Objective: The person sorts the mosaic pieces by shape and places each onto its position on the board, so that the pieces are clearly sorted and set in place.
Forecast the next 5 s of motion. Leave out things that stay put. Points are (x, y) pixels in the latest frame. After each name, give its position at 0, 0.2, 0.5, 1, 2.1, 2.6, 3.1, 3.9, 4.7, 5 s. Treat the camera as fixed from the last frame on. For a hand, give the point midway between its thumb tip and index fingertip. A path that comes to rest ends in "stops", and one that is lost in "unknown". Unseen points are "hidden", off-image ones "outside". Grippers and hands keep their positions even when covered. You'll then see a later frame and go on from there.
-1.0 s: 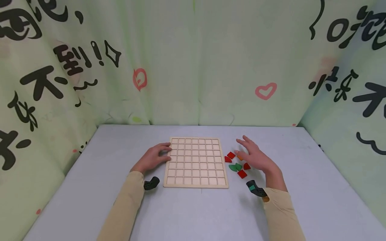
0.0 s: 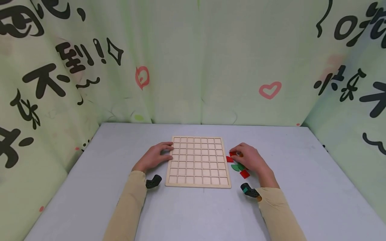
red square tile: (233, 154) (233, 153) (234, 153) (231, 149) (197, 150) (192, 151) stops
right hand: (235, 154) (236, 153) (237, 153) (233, 148) (200, 150) (196, 151) stops

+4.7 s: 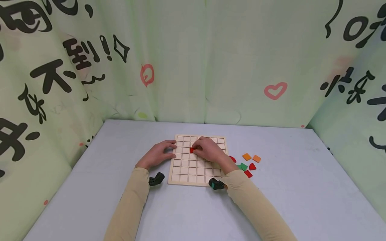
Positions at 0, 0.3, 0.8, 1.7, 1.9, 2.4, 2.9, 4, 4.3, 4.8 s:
right hand: (198, 149) (198, 149) (210, 146) (258, 156) (260, 157) (260, 158) (256, 156) (249, 155) (250, 155) (251, 151)

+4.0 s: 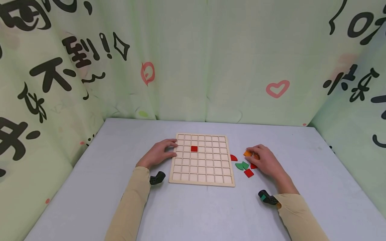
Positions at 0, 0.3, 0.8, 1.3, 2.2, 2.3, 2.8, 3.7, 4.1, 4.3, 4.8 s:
orange square tile: (247, 154) (248, 154) (249, 150) (235, 147) (207, 149) (205, 149) (204, 149) stops
right hand: (250, 153) (251, 153) (252, 149) (238, 146) (210, 148) (209, 148) (207, 148) (206, 148) (206, 148) (207, 147) (211, 145)

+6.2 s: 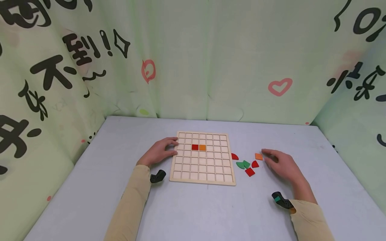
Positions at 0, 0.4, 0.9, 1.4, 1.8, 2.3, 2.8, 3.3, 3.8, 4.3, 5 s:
light orange square tile: (259, 157) (258, 157) (261, 156) (262, 157) (263, 156) (262, 154) (245, 153) (224, 148) (214, 148) (210, 148) (210, 148)
right hand: (267, 154) (264, 156) (265, 156) (265, 156) (265, 156) (264, 153) (246, 152) (226, 148) (216, 148) stops

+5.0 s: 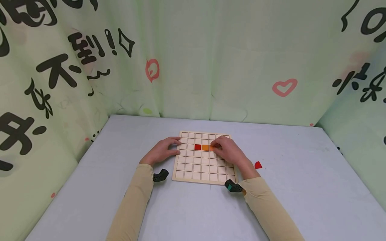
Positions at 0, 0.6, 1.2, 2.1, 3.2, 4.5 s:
right hand: (216, 147) (217, 147) (230, 147) (265, 160) (254, 170) (259, 171)

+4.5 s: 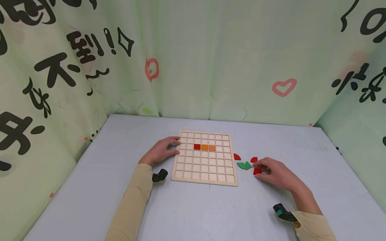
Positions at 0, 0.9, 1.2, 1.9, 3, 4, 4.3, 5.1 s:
red square tile: (257, 171) (255, 169) (252, 165) (241, 154) (221, 147) stops
right hand: (258, 171) (257, 169) (253, 165) (243, 154) (223, 147) stops

